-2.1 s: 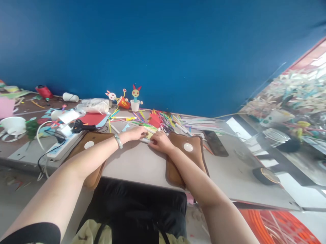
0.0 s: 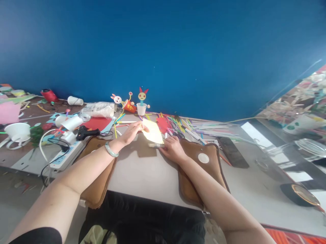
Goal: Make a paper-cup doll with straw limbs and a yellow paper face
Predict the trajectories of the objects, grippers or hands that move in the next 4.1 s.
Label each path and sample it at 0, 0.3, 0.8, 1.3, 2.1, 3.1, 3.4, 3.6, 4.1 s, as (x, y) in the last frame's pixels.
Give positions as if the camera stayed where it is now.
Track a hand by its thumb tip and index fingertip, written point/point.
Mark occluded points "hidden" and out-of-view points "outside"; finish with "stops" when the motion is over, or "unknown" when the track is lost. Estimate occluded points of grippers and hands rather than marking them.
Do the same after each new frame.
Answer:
yellow paper sheet: (152, 131) (154, 137) (153, 139) (152, 140) (153, 141) (159, 136) (151, 134) (142, 152) (144, 163)
left hand: (142, 127)/(144, 131) (145, 135)/(145, 138) (150, 138)/(149, 128) (149, 133)/(150, 130) (148, 133)/(142, 136) (148, 132)/(147, 129) (147, 128)/(146, 130) (152, 140)/(150, 142) (155, 151)/(153, 154)
right hand: (160, 147)/(164, 148) (162, 145)/(163, 142) (164, 143)/(158, 139) (165, 142)/(160, 139) (160, 143)/(165, 148) (165, 139)/(166, 144) (162, 142)/(161, 147) (169, 136)/(164, 138) (155, 148)/(159, 151)

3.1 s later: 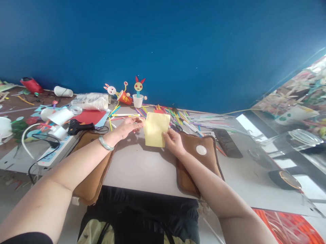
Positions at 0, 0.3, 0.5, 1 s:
yellow paper sheet: (156, 129) (149, 127) (139, 146) (142, 157)
left hand: (145, 125)/(144, 122) (144, 121)/(143, 123) (150, 133)/(148, 135) (153, 145)/(151, 148)
right hand: (163, 132)/(164, 137) (160, 136)/(159, 140) (168, 129)/(162, 131) (152, 141)/(156, 144)

